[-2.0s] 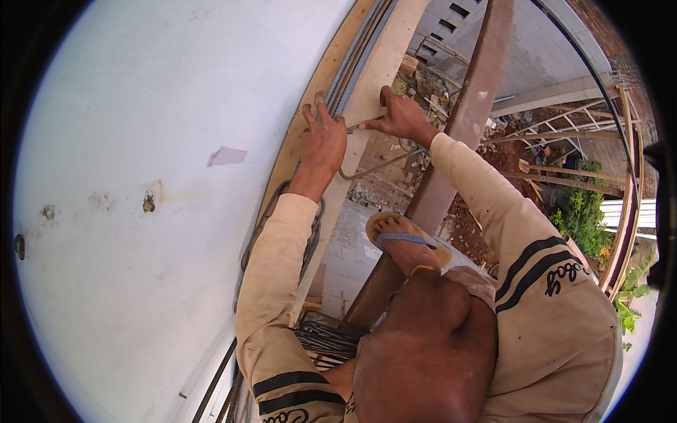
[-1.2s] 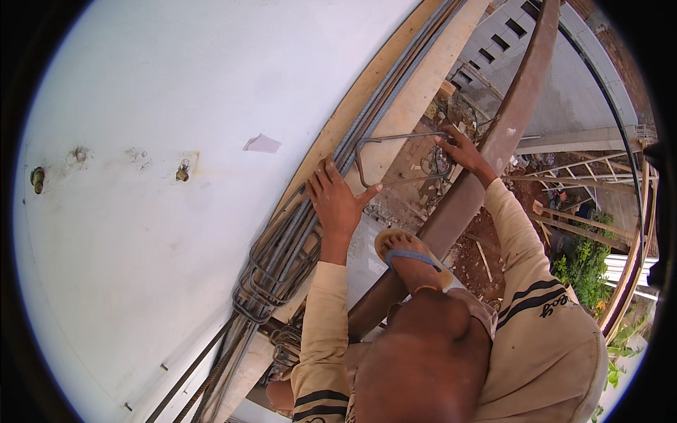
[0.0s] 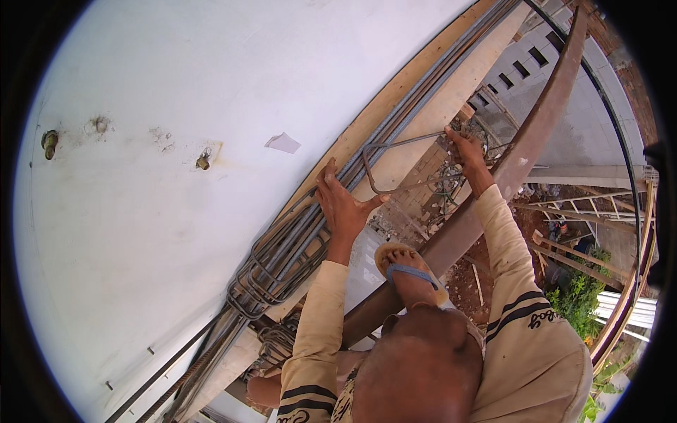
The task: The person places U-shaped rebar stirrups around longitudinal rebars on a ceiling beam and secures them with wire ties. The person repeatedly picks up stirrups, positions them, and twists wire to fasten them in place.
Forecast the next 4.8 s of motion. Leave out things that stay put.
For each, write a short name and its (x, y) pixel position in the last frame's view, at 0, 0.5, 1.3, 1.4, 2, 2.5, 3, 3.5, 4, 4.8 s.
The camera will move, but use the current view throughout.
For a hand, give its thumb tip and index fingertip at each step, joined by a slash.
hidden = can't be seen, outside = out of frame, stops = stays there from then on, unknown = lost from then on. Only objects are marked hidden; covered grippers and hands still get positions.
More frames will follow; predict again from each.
rectangular rebar stirrup: (409, 164) (409, 172) (408, 165) (408, 166) (409, 162) (408, 163) (410, 156) (410, 155) (398, 150) (360, 182)
left hand: (392, 198)/(331, 162) (377, 187)/(327, 161) (383, 200)/(339, 161) (384, 200)/(340, 162) (381, 197)/(345, 174) (385, 198)/(345, 172) (392, 195)/(347, 172) (390, 195)/(352, 181) (372, 185)/(343, 179) (310, 179)/(303, 177)
right hand: (448, 132)/(453, 145) (447, 142)/(453, 154) (447, 132)/(452, 144) (446, 130)/(451, 142) (446, 129)/(454, 141) (445, 128)/(450, 140) (441, 118)/(447, 127) (442, 117)/(449, 128) (442, 128)/(449, 141) (382, 224)/(380, 230)

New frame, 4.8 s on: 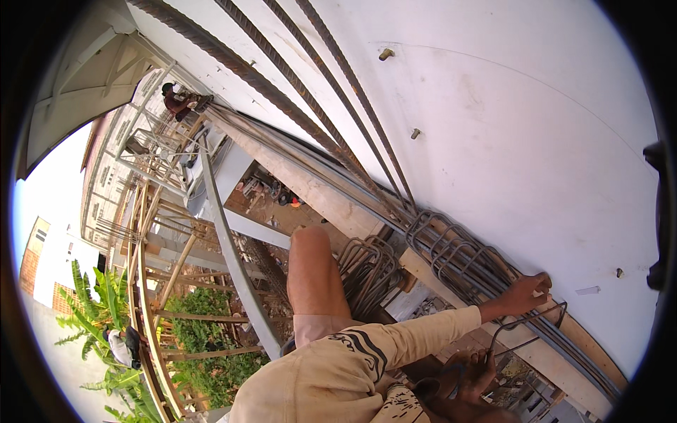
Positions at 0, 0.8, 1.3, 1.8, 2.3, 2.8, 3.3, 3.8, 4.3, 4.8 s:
rectangular rebar stirrup: (527, 329) (503, 280) stops
rectangular rebar stirrup: hidden (368, 280) (358, 280) (396, 303) (509, 385) (522, 387) (523, 386) (511, 380) (514, 373) (516, 367)
left hand: (547, 298)/(544, 288) (356, 240)/(350, 230) (353, 239)/(358, 233) (399, 257)/(404, 251) (520, 344)/(524, 334) (518, 357)/(517, 346) (535, 352)/(536, 341) (553, 352)/(545, 343) (547, 344)/(549, 330) (555, 349)/(559, 344)
right hand: (493, 352)/(487, 351) (405, 305)/(406, 306) (374, 303)/(375, 298) (417, 307)/(404, 309) (533, 378)/(529, 376) (541, 374)/(537, 375) (545, 378)/(540, 378) (531, 378)/(519, 377) (520, 351)/(510, 349) (548, 381)/(550, 370)

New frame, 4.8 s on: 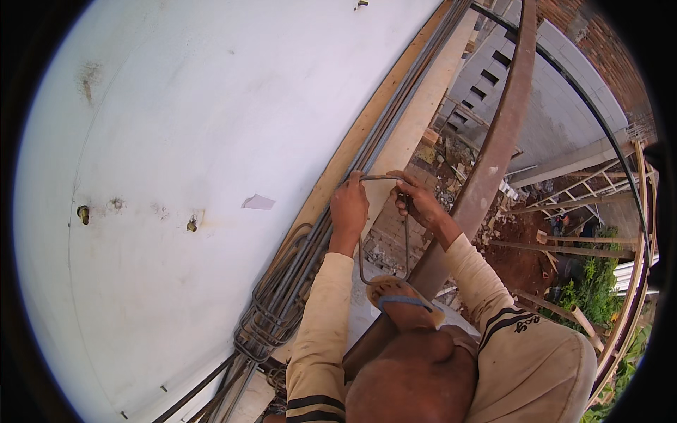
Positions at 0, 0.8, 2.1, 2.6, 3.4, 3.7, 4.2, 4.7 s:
rectangular rebar stirrup: (383, 228) (414, 187) (418, 187) (420, 186) (421, 191) (415, 187) (407, 191) (403, 187)
left hand: (361, 184)/(357, 177) (374, 161)/(367, 153) (400, 184)/(401, 180) (393, 177)/(403, 175) (384, 177)/(399, 179) (377, 173)/(390, 175) (377, 172)/(391, 176) (341, 191)/(332, 192)
right hand: (402, 178)/(390, 176) (392, 148)/(404, 149) (396, 146)/(408, 144) (390, 156)/(402, 140) (396, 154)/(402, 151) (389, 151)/(399, 142) (436, 188)/(431, 179) (432, 183)/(427, 176)

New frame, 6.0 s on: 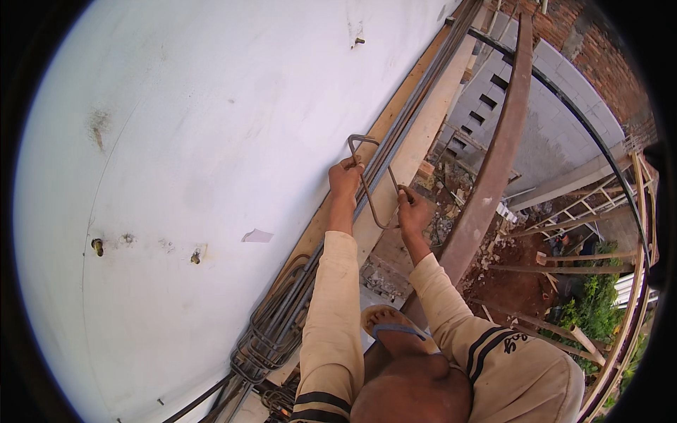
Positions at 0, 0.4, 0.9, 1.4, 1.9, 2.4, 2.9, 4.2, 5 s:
rectangular rebar stirrup: (284, 292) (284, 292) (284, 292) (284, 292) (284, 292) (287, 297) (334, 286) (333, 276) (292, 306)
rectangular rebar stirrup: (376, 181) (363, 186) (349, 188) (368, 163) (350, 213) (336, 228) stops
left hand: (363, 163)/(363, 163) (381, 157)/(377, 155) (377, 150)/(373, 150) (412, 153)/(406, 140) (290, 272)/(280, 263) (274, 304)/(268, 299) (342, 305)/(346, 305) (309, 292)/(309, 294) (272, 334)/(279, 337)
right hand: (403, 190)/(404, 187) (415, 201)/(402, 196) (380, 193)/(368, 198) (395, 180)/(392, 182) (395, 191)/(389, 185) (377, 246)/(375, 227) (374, 287)/(371, 288) (381, 266)/(381, 254) (339, 283)/(335, 267)

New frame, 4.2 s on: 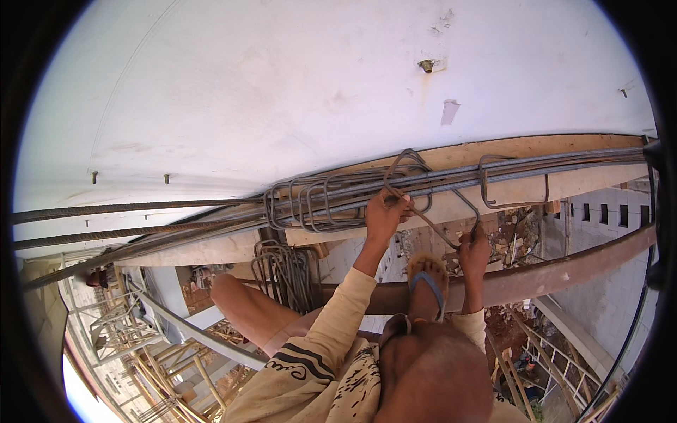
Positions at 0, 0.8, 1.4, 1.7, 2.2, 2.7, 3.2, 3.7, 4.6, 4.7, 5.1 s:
rectangular rebar stirrup: (432, 201) (384, 192) stops
rectangular rebar stirrup: (514, 181) (514, 181) (514, 181) (514, 181) (516, 172) (536, 165) (560, 156) (527, 176) (394, 178) stops
left hand: (407, 194)/(402, 195) (342, 198)/(342, 206) (335, 205)/(318, 195) (327, 206)/(313, 197) (267, 254)/(257, 251) (279, 263)/(275, 259) (271, 264)/(275, 268) (262, 259)/(269, 262) (270, 257)/(276, 253) (272, 256)/(277, 255) (306, 251)/(304, 251)
right hand: (468, 233)/(475, 223) (436, 212)/(444, 197) (426, 206)/(436, 195) (437, 214)/(446, 203) (497, 198)/(508, 187) (541, 193)/(557, 185) (547, 177)/(552, 177) (499, 196)/(506, 193) (372, 258)/(376, 254) (377, 253)/(380, 249) (379, 250)/(381, 247)

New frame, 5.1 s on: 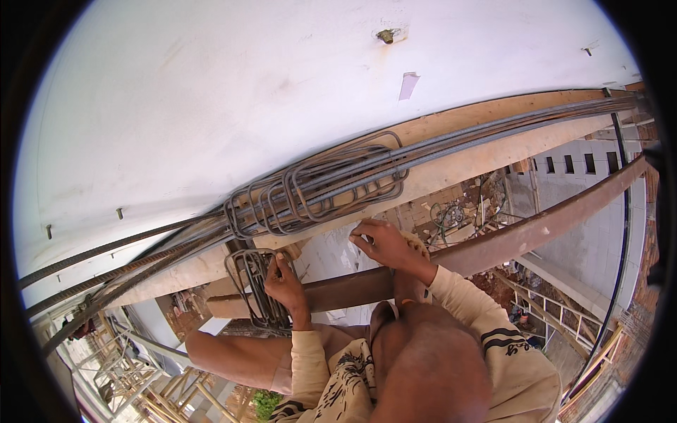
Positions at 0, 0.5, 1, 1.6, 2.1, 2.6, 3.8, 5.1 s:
rectangular rebar stirrup: (257, 288) (313, 269) (455, 221) (499, 217) (468, 207) (465, 209) (468, 203) (469, 176)
left hand: (278, 256)/(276, 256) (268, 262)/(293, 257) (500, 266)/(487, 262) (492, 286)/(500, 283) (452, 169)/(444, 168) (452, 163)/(445, 173) (452, 159)/(449, 171) (425, 144)/(415, 141)
right hand: (353, 240)/(354, 236) (362, 236)/(352, 235) (525, 202)/(487, 195) (504, 194)/(488, 189) (503, 184)/(491, 177) (473, 161)/(478, 156) (470, 153)/(477, 147) (496, 186)/(493, 193)

